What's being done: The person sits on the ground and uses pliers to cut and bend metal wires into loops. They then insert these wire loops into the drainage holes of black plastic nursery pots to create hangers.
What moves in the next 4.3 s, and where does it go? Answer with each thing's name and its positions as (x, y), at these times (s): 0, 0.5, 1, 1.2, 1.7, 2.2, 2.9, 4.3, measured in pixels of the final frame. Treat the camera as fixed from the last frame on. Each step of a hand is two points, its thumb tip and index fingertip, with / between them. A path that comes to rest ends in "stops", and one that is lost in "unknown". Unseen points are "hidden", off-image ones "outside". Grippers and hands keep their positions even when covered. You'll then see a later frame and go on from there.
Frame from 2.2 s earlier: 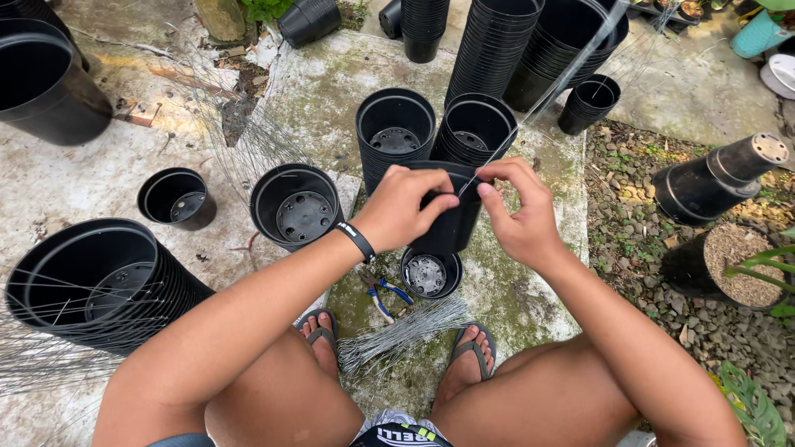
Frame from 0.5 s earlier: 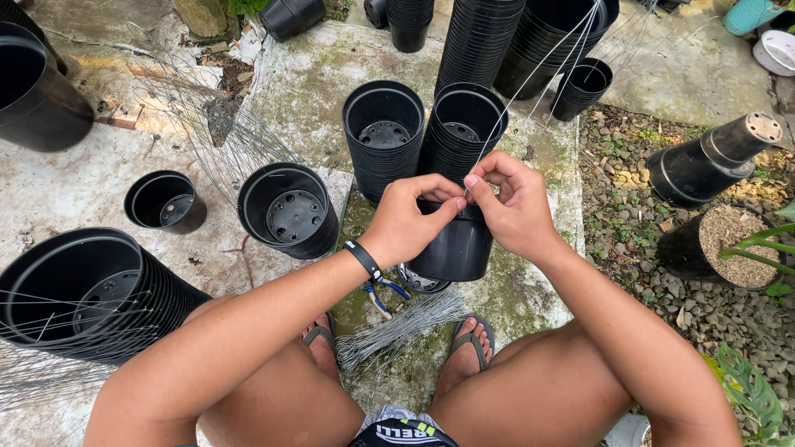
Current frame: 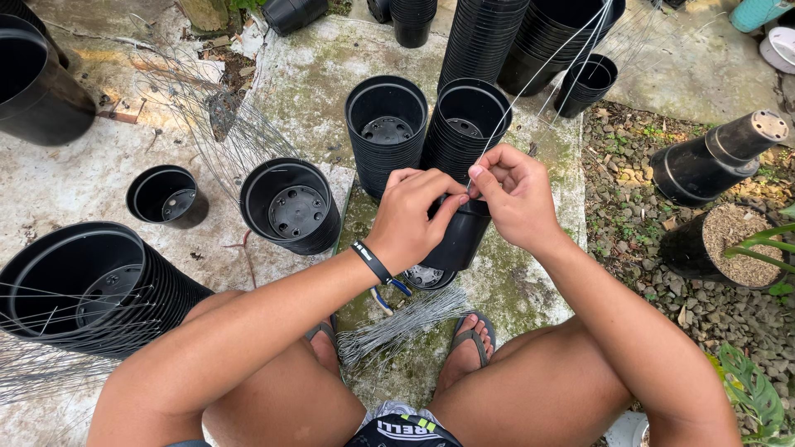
black plastic nursery pot: (456, 233) (457, 230) (452, 221) (447, 200) (446, 207) (456, 195) (479, 154) (432, 237)
thin metal wire hanger: (528, 87) (523, 73) (500, 86) (489, 82) (472, 81) (495, 74) (407, 120) (362, 151)
left hand: (462, 200)/(459, 198) (463, 210)/(469, 199) (453, 206)/(456, 183) (451, 216)/(459, 205) (450, 231)/(451, 226) (439, 203)/(435, 195) (428, 176)/(427, 173) (352, 116)/(379, 129)
right hand: (474, 172)/(477, 175) (472, 171)/(474, 174) (476, 211)/(475, 200) (474, 218)/(471, 209) (471, 232)/(473, 216) (460, 227)/(461, 213) (454, 212)/(450, 203) (441, 275)/(452, 268)

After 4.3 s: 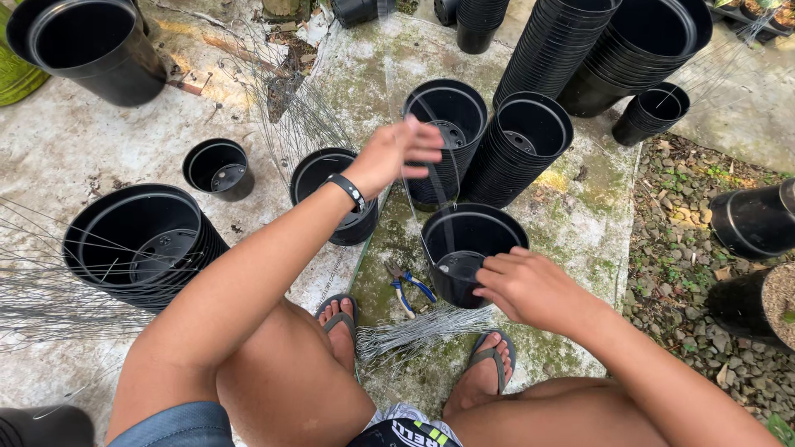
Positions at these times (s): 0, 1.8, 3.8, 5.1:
black plastic nursery pot: (472, 252) (422, 194) (243, 280) (243, 280)
thin metal wire hanger: (416, 155) (393, 146) hidden hidden
left hand: (413, 118)/(437, 134) (261, 46)/(216, 13) unknown
right hand: (481, 296)/(494, 291) (424, 259)/(415, 252) (382, 358)/(371, 339) (378, 266)/(390, 272)

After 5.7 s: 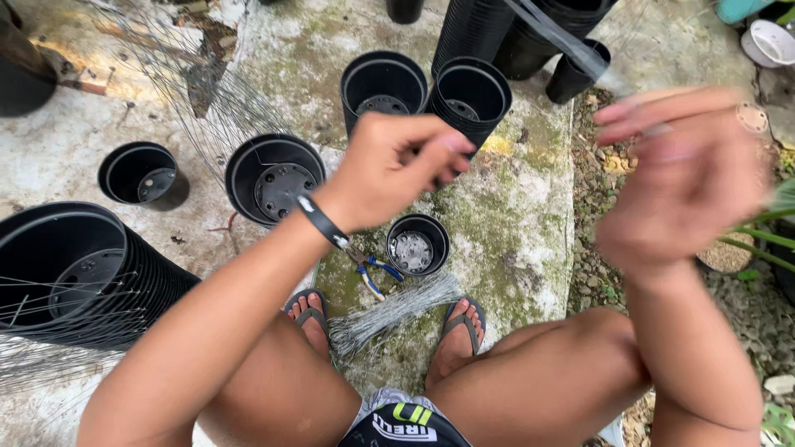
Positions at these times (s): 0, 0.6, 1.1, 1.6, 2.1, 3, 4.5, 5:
thin metal wire hanger with hook: (565, 43) (426, 79) (394, 97) (389, 113) (353, 101) (380, 162) (471, 204) (475, 203)
left hand: (454, 142)/(466, 149) (453, 135)/(460, 132) (358, 43)/(366, 44) (296, 20)/(306, 19) (283, 22)/(291, 22) (349, 66)/(354, 67) (463, 208)/(465, 205) (469, 210)/(468, 205)
right hand: (678, 137)/(641, 142) (468, 178)/(464, 185) (466, 213)/(463, 220) (501, 236)/(500, 248) (465, 266)/(468, 246) (439, 305)/(431, 267) (478, 212)/(482, 202) (480, 210)/(488, 200)

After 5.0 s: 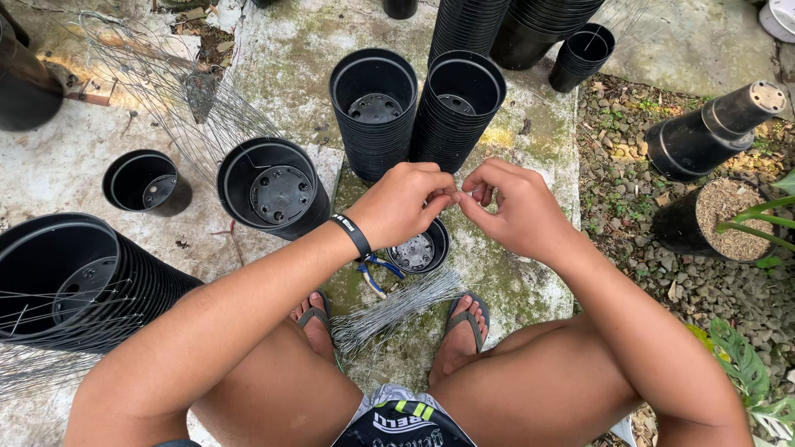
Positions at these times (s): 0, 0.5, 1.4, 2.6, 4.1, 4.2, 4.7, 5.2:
thin metal wire hanger with hook: (456, 195) (456, 187) (451, 187) (445, 173) (430, 196) (437, 168) (440, 166) (433, 167)
left hand: (449, 203)/(449, 197) (446, 192)/(445, 190) (443, 194)/(443, 187) (439, 174)/(442, 172) (422, 195)/(422, 138) (426, 171)/(410, 106) (436, 188)/(428, 186) (418, 185)/(411, 182)
right hand: (461, 201)/(469, 191) (462, 187)/(464, 194) (454, 195)/(462, 187) (448, 181)/(460, 184) (444, 209)/(443, 204) (446, 198)/(443, 194) (442, 202)/(437, 200) (448, 198)/(443, 199)

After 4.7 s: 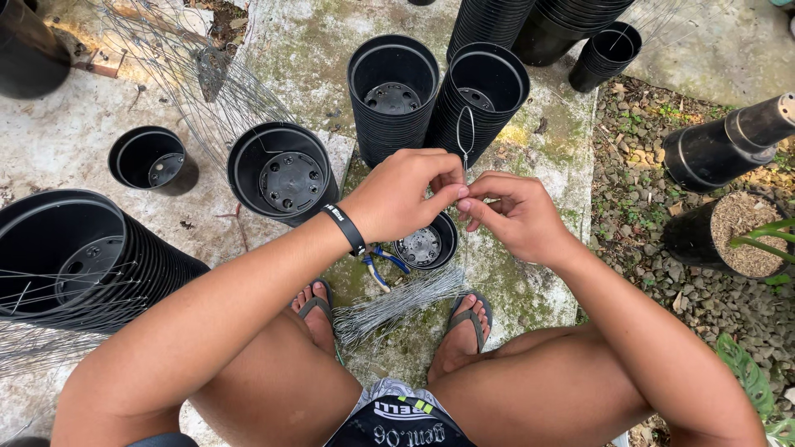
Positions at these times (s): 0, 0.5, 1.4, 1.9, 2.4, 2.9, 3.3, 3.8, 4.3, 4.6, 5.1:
thin metal wire hanger with hook: (466, 168) (458, 168) (475, 164) (472, 167) (470, 169) (463, 162) (478, 167) (488, 195) (488, 182) (491, 182) (501, 169)
left hand: (461, 192)/(453, 189) (441, 187)/(434, 183) (472, 188)/(467, 188) (467, 192)/(462, 190) (466, 189)/(457, 186) (453, 184)/(445, 183) (473, 184)/(466, 182) (487, 211)/(479, 208) (486, 195)/(478, 197) (485, 195)/(479, 194) (491, 195)/(477, 168)
right hand: (464, 205)/(458, 202) (471, 201)/(465, 202) (476, 207)/(470, 201) (474, 208)/(471, 204) (478, 201)/(474, 203) (493, 189)/(492, 188) (489, 195)/(486, 181) (491, 197)/(487, 192) (492, 181)/(495, 183) (492, 178)/(492, 178) (507, 160)/(507, 162)

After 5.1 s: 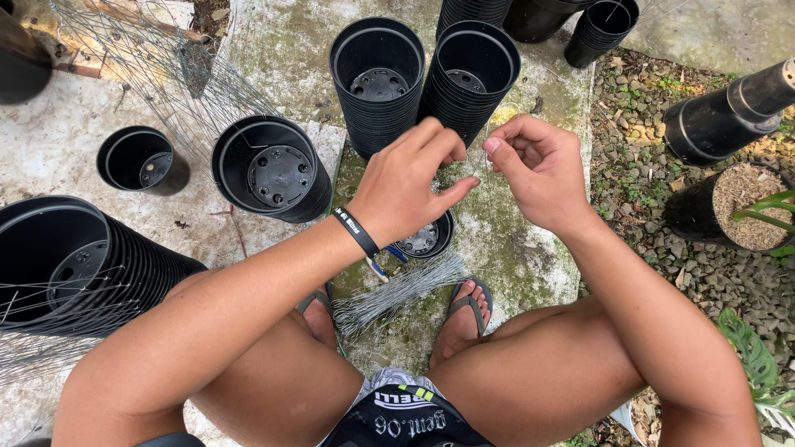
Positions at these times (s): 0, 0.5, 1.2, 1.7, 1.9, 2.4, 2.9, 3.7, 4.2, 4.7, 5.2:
thin metal wire hanger with hook: (482, 155) (472, 153) (472, 148) (464, 155) (462, 161) (466, 153) (480, 142) (573, 101) (565, 90) (570, 155) (550, 129)
left hand: (471, 183)/(456, 156) (466, 184)/(455, 161) (455, 179)/(459, 170) (446, 179)/(453, 174) (443, 184)/(451, 178) (457, 179)/(458, 165) (463, 170)/(470, 166) (360, 99)/(365, 98) (372, 102)/(372, 95) (382, 176)/(386, 177) (395, 171)/(395, 166)
right hand: (488, 146)/(488, 148) (476, 150)/(476, 152) (472, 161)/(471, 155) (468, 174)/(471, 167) (468, 181)/(473, 174) (466, 170)/(467, 171) (479, 156)/(481, 155) (658, 101)/(653, 117) (659, 100)/(654, 113) (676, 144)/(682, 154) (647, 111)/(642, 127)

